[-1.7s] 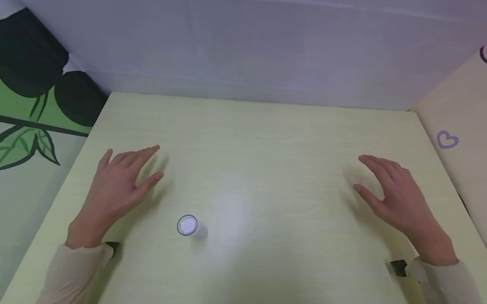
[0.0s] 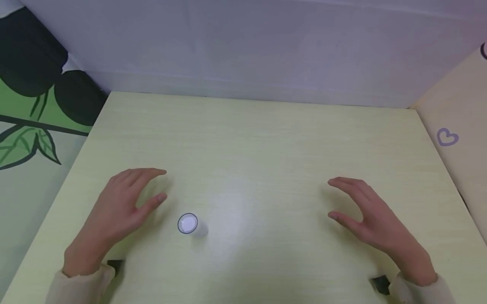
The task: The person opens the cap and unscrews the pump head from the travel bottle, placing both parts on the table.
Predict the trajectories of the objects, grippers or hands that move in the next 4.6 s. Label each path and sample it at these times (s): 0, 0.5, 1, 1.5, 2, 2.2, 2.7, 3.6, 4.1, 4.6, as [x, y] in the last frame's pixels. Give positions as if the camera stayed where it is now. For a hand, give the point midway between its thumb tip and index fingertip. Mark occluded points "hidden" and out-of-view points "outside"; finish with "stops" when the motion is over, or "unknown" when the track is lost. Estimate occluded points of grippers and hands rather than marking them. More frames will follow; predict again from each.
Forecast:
left hand: [159, 184] [166, 192] [168, 197] [170, 203] [176, 208] [176, 210] [178, 215] [186, 227] [189, 230] [191, 229]
right hand: [321, 199] [313, 205] [310, 210] [300, 216] [289, 218] [284, 220] [272, 222] [260, 226] [256, 227] [252, 228]

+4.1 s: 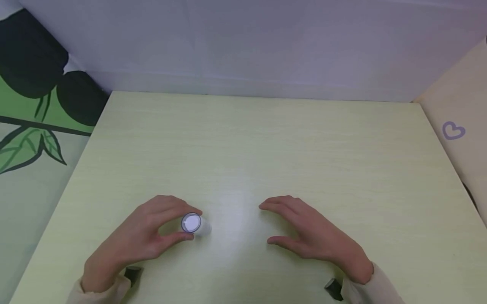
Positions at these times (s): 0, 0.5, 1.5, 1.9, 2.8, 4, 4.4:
clear plastic cap: [193, 224] [194, 220] [206, 225] [214, 230] [222, 237] [232, 209] hidden
white pump head: [193, 223] [194, 220] [208, 224] [216, 229] [224, 235] [235, 208] hidden
clear travel bottle body: [203, 228] [204, 223] [226, 222] [237, 223] [244, 228] [261, 206] hidden
left hand: [191, 228] [193, 226] [207, 226] [214, 226] [222, 231] [235, 209] unknown
right hand: [258, 224] [254, 225] [247, 226] [245, 225] [240, 229] [252, 208] unknown

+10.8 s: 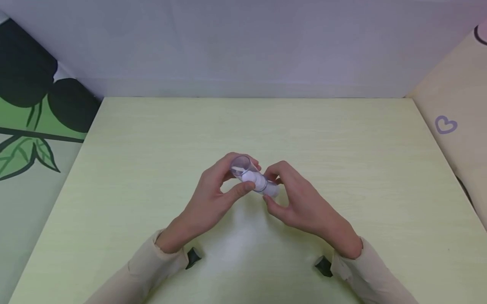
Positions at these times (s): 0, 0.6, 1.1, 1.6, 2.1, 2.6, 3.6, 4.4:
clear plastic cap: [243, 169] [238, 164] [231, 157] [226, 158] [224, 154] [214, 148] [202, 142] [203, 148]
white pump head: [253, 180] [254, 180] [252, 183] [248, 190] [246, 193] [246, 192] [250, 187] hidden
clear travel bottle body: [270, 188] [270, 186] [269, 188] [266, 194] [265, 197] [265, 197] [267, 191] hidden
left hand: [250, 177] [243, 170] [238, 164] [232, 160] [226, 158] [215, 151] [203, 145] [203, 149]
right hand: [259, 188] [259, 187] [258, 189] [254, 195] [253, 197] [253, 198] [255, 193] unknown

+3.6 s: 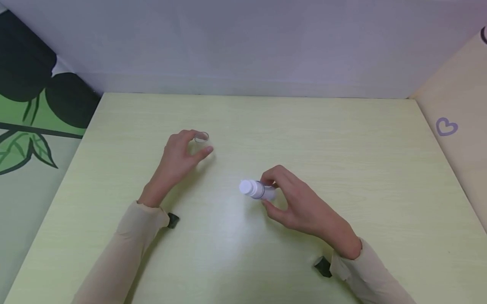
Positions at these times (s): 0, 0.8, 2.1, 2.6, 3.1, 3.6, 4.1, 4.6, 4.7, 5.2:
clear plastic cap: [202, 141] [205, 146] [205, 152] stops
white pump head: [251, 188] hidden [254, 185] [256, 184] [255, 184] [255, 179] [256, 174] [254, 173] [254, 173] [250, 176]
left hand: [203, 144] [203, 148] [203, 154] [201, 152] [196, 149] [197, 149] [206, 155] [219, 163] [222, 165] [235, 178]

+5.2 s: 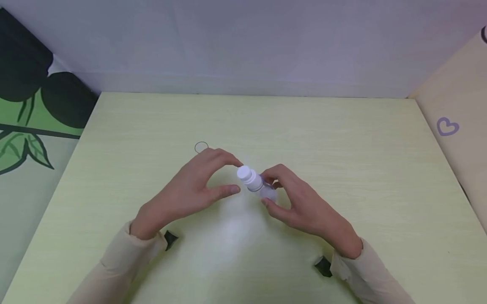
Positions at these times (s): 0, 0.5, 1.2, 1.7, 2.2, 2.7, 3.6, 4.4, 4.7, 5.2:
white pump head: [249, 177] [245, 183] [242, 187] [243, 184] [243, 184] [245, 183] [249, 180] [247, 189] stops
left hand: [234, 180] [242, 191] [240, 193] [242, 192] [240, 189] [241, 197] [249, 185] [246, 194] [250, 189] [248, 189]
right hand: [255, 191] [252, 197] [248, 199] [245, 197] [245, 195] [249, 193] stops

